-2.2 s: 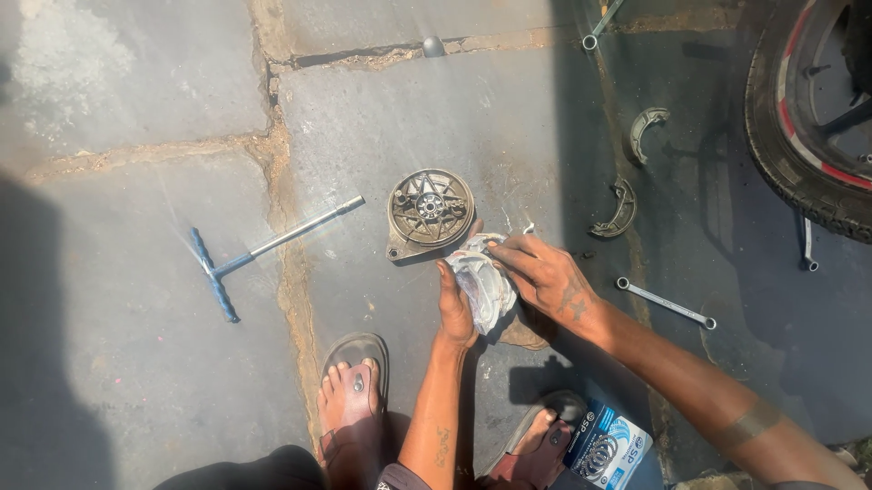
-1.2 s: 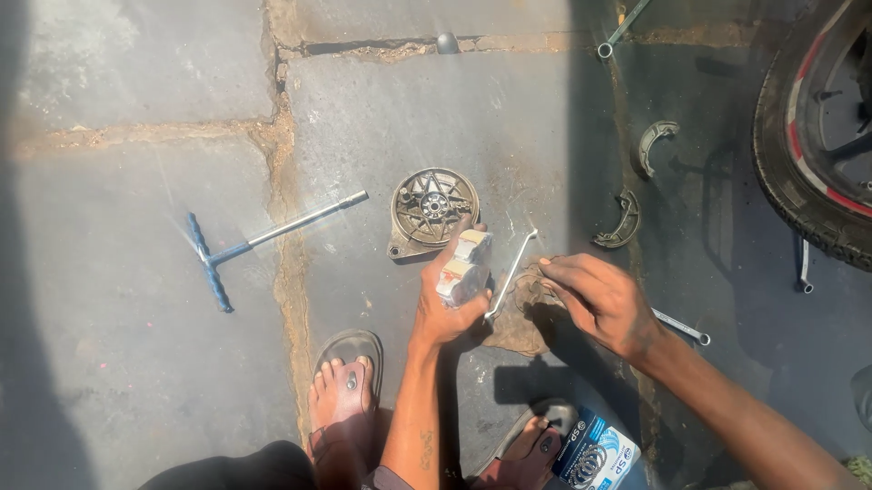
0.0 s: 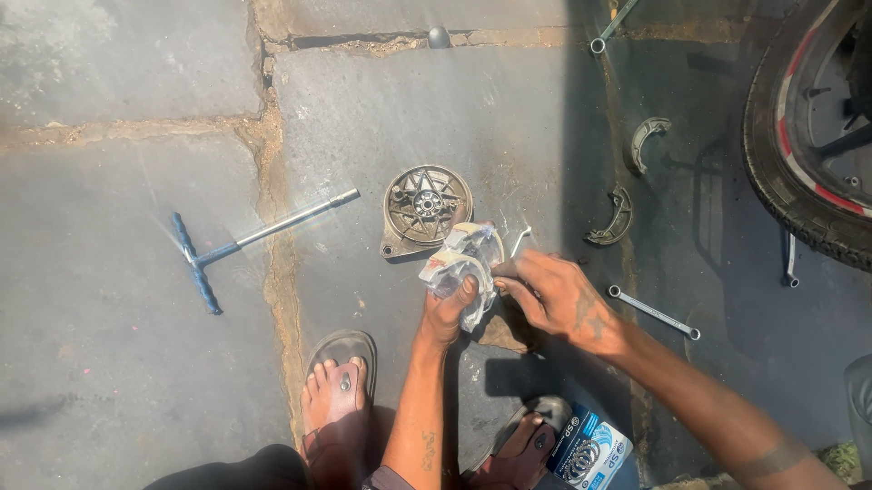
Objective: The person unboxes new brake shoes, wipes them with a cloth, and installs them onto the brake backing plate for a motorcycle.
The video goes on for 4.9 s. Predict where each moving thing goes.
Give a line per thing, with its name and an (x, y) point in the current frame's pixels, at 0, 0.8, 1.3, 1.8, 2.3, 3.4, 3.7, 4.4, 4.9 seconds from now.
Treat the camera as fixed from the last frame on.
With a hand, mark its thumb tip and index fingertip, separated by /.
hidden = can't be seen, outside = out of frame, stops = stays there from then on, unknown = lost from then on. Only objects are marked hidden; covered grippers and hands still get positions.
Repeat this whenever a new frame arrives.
new silver brake shoe: (452, 272) (389, 268) (420, 266) (420, 266) (426, 277) (439, 278) (452, 275) (488, 301) (487, 294)
new silver brake shoe: (476, 244) (409, 242) (430, 243) (437, 243) (447, 247) (450, 265) (458, 265) (497, 312) (502, 294)
clear plastic wrapper: (463, 267) (398, 258) (426, 257) (428, 258) (435, 265) (443, 273) (474, 268) (505, 297) (504, 284)
left hand: (476, 281)/(469, 216) (351, 245)/(391, 210) (377, 245)/(401, 209) (367, 248)/(424, 221) (370, 255)/(426, 222) (399, 264)/(418, 224) (462, 251)/(432, 235) (492, 264)/(483, 258) (485, 280)/(475, 246)
right hand: (503, 280)/(499, 266) (502, 310)/(499, 286) (472, 328)/(469, 317) (469, 295)/(463, 277) (472, 302)/(474, 285) (482, 316)/(482, 297) (500, 257)/(508, 246) (540, 195)/(547, 197) (499, 306)/(500, 253)

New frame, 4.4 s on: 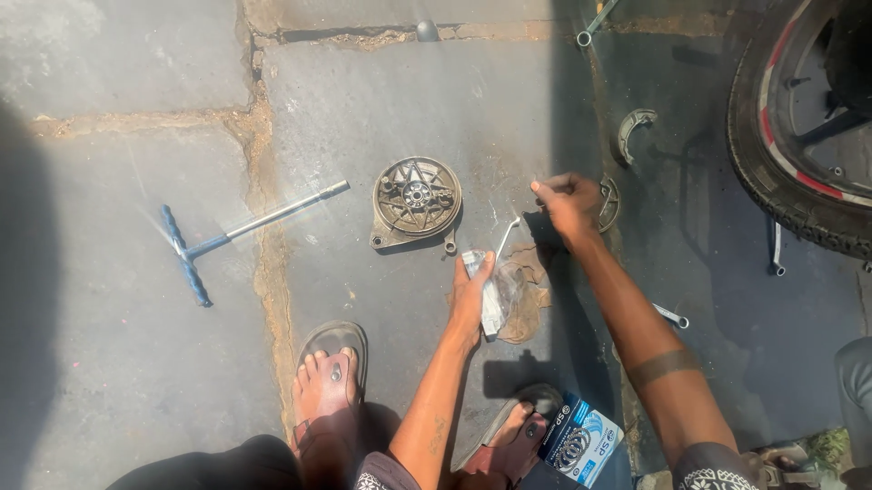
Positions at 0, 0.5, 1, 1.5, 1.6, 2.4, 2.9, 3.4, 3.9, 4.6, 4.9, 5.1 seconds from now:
new silver brake shoe: (485, 293) (483, 285) (500, 277) (483, 283) (486, 286) (490, 268) (492, 284) (510, 298) (541, 263) (528, 290) (504, 295) (496, 295)
new silver brake shoe: (492, 302) (502, 281) (535, 267) (544, 261) (554, 266) (638, 236) stops
clear plastic wrapper: (501, 289) (499, 275) (525, 264) (545, 232) (544, 236) (535, 288) (530, 313) (558, 318) (581, 312) (543, 301) (520, 308) (514, 306)
left hand: (488, 255)/(480, 250) (480, 271)/(471, 237) (526, 296)/(490, 235) (494, 269)/(493, 241) (498, 269)/(496, 243) (485, 261)/(499, 267) (482, 265)/(478, 285) (514, 272)/(519, 276) (539, 313)/(544, 283) (525, 287)/(524, 278) (496, 266)/(510, 277) (473, 261)/(491, 283)
right hand: (535, 185)/(543, 187) (495, 297)/(496, 244) (523, 230)/(518, 229) (559, 194)/(563, 192) (561, 192)/(566, 188) (522, 253)/(510, 266) (503, 292)/(507, 291) (523, 309)/(515, 292) (534, 285)/(545, 269) (526, 321)/(523, 269) (505, 325)/(524, 291) (496, 321)/(507, 292)

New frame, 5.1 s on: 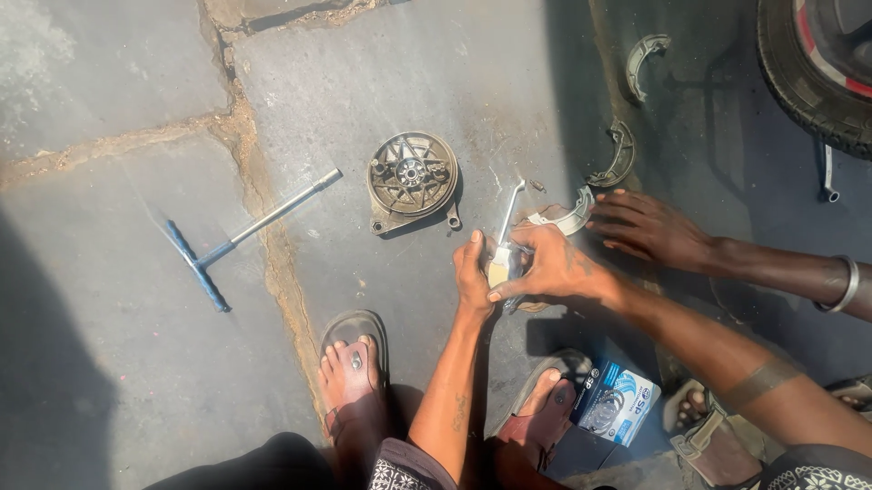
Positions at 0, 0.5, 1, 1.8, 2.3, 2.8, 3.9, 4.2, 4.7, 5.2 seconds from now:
new silver brake shoe: (499, 268) (497, 268) (501, 272) (478, 270) (439, 255) (479, 248) (490, 257) (486, 255) (467, 264) (470, 269)
new silver brake shoe: (571, 219) (571, 219) (571, 219) (571, 219) (571, 219) (571, 219) (850, 332) (726, 293) (554, 241) (528, 237)
clear plastic wrapper: (516, 278) (518, 277) (522, 274) (533, 294) (515, 322) (600, 91) (703, 25) stops
left hand: (472, 235)/(495, 255) (466, 250)/(500, 258) (475, 248)/(512, 264) (445, 239)/(483, 256) (395, 237)/(438, 235) (468, 239)/(472, 229) (475, 232)/(487, 234) (471, 228)/(493, 231) (469, 250)/(481, 237) (465, 247)/(468, 233)
right hand: (498, 296)/(510, 264) (494, 291)/(486, 254) (499, 301)/(500, 270) (509, 263)/(524, 245) (486, 307)/(482, 298) (628, 55)/(630, 40) (755, 351)/(750, 291) (734, 295)/(730, 282) (521, 230)/(513, 220) (537, 199)/(537, 182)

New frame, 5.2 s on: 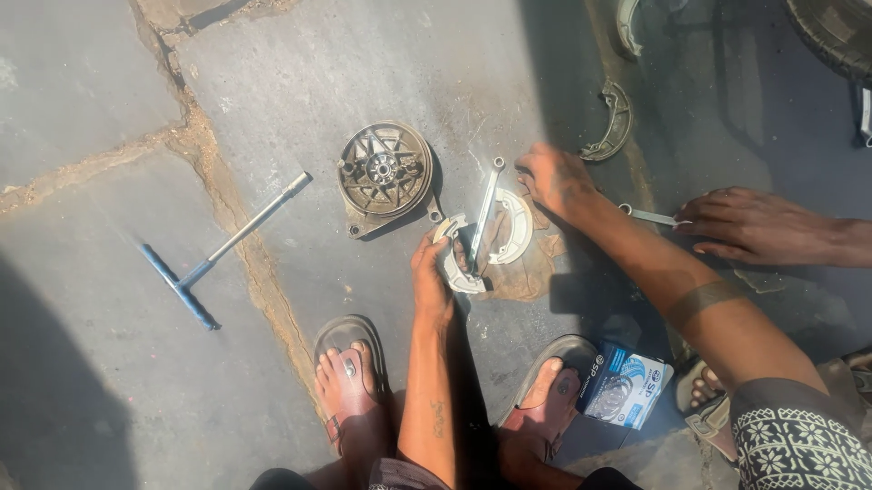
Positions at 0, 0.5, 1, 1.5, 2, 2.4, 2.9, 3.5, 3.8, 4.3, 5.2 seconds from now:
new silver brake shoe: (451, 261) (462, 231) (464, 245) (455, 249) (457, 259) (456, 255) (460, 259) (464, 260) (452, 273) (445, 261) (451, 273)
worn brake shoe with pale face: (625, 24) (625, 24) (625, 24) (625, 24) (625, 24) (625, 24) (625, 24) (625, 24) (638, 11) (542, 86) (488, 255)
small dark metal spring: (509, 179) (500, 194) (488, 212) (477, 216) (476, 219) (476, 216) (485, 227) hidden hidden hidden (472, 237)
left hand: (444, 239)/(448, 222) (442, 219)/(454, 206) (461, 229)/(466, 211) (443, 231)/(456, 209) (444, 233)/(461, 212) (445, 232)/(460, 211) (473, 237)/(466, 228) (461, 228)/(466, 235) (457, 241)/(456, 244) (450, 233)/(453, 237) (458, 244)/(465, 239)
right hand: (521, 177)/(521, 159) (486, 249)/(462, 214) (492, 217)/(491, 187) (480, 227)/(478, 209) (481, 227)/(471, 220) (480, 221)/(471, 223) (487, 234)/(482, 228) (622, 70)/(646, 45) (604, 54)/(636, 32) (558, 85)/(562, 85) (499, 253)/(484, 232)

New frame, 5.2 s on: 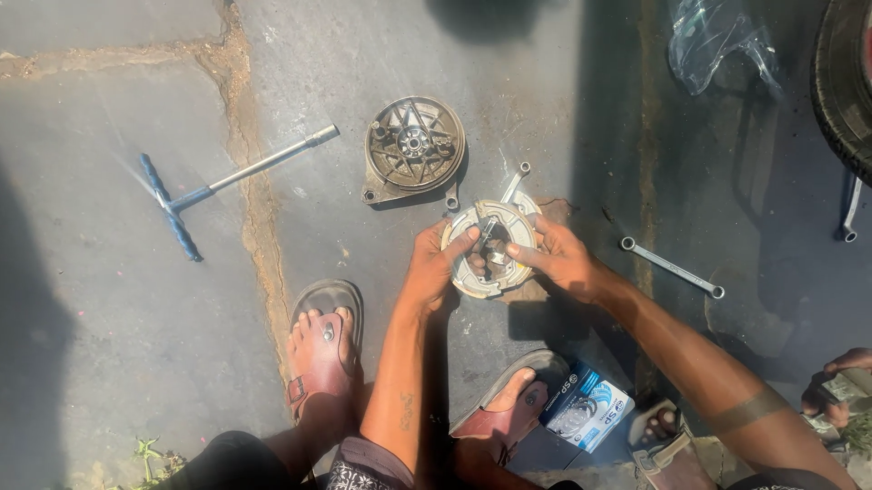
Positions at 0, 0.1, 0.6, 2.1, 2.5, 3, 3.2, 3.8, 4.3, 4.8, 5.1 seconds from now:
new silver brake shoe: (526, 206) (526, 206) (526, 206) (526, 206) (526, 206) (526, 206) (526, 206) (526, 206) (526, 206) (526, 206) (525, 224)
worn brake shoe with pale face: (515, 245) (515, 247) (511, 250) (512, 251) (515, 251) (687, 119) (728, 119) stops
worn dark brake shoe: (845, 391) (845, 391) (845, 391) (845, 391) (845, 391) (845, 391) (845, 391) (584, 260) (632, 253) (763, 194) (763, 194)
right hand: (512, 249)/(498, 226) (512, 250)/(497, 227) (514, 252)/(497, 228) (516, 256)/(497, 232) (516, 255)/(501, 236) (644, 149)/(675, 129) (576, 243)/(580, 221) (583, 255)/(584, 234) (613, 226)/(624, 225) (639, 182)/(652, 163) (511, 221)/(536, 202)

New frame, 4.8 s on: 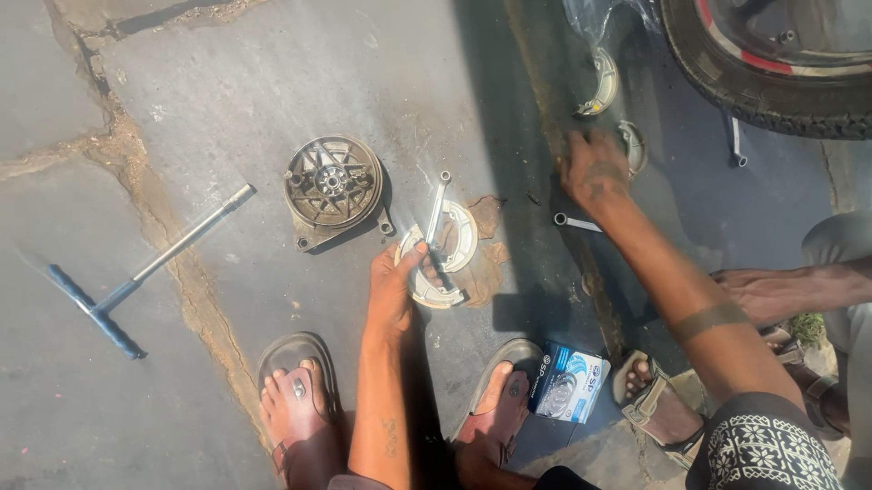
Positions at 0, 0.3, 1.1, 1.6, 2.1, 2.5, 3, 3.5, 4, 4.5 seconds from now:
new silver brake shoe: (420, 276) (419, 276) (406, 276) (393, 264) (397, 267) (393, 260) (414, 288) (413, 287) (414, 299) (410, 288)
new silver brake shoe: (463, 235) (454, 235) (448, 258) (377, 295) (392, 303) (405, 296) (396, 301) (373, 317) (409, 304) (439, 278)
left hand: (424, 246)/(425, 246) (423, 245)/(425, 242) (412, 248)/(418, 242) (405, 254)/(411, 242) (406, 252)/(414, 243) (408, 250)/(405, 239) (398, 253)/(405, 238) (388, 248)/(405, 240) (393, 247)/(406, 248) (400, 241)/(409, 245)
right hand: (559, 165)/(565, 145) (454, 232)/(473, 208) (475, 232)/(467, 218) (434, 253)/(422, 238) (438, 258)/(425, 243) (444, 262)/(434, 240) (452, 268)/(447, 220) (433, 285)/(443, 259) (441, 270)/(443, 236) (456, 270)/(446, 224)

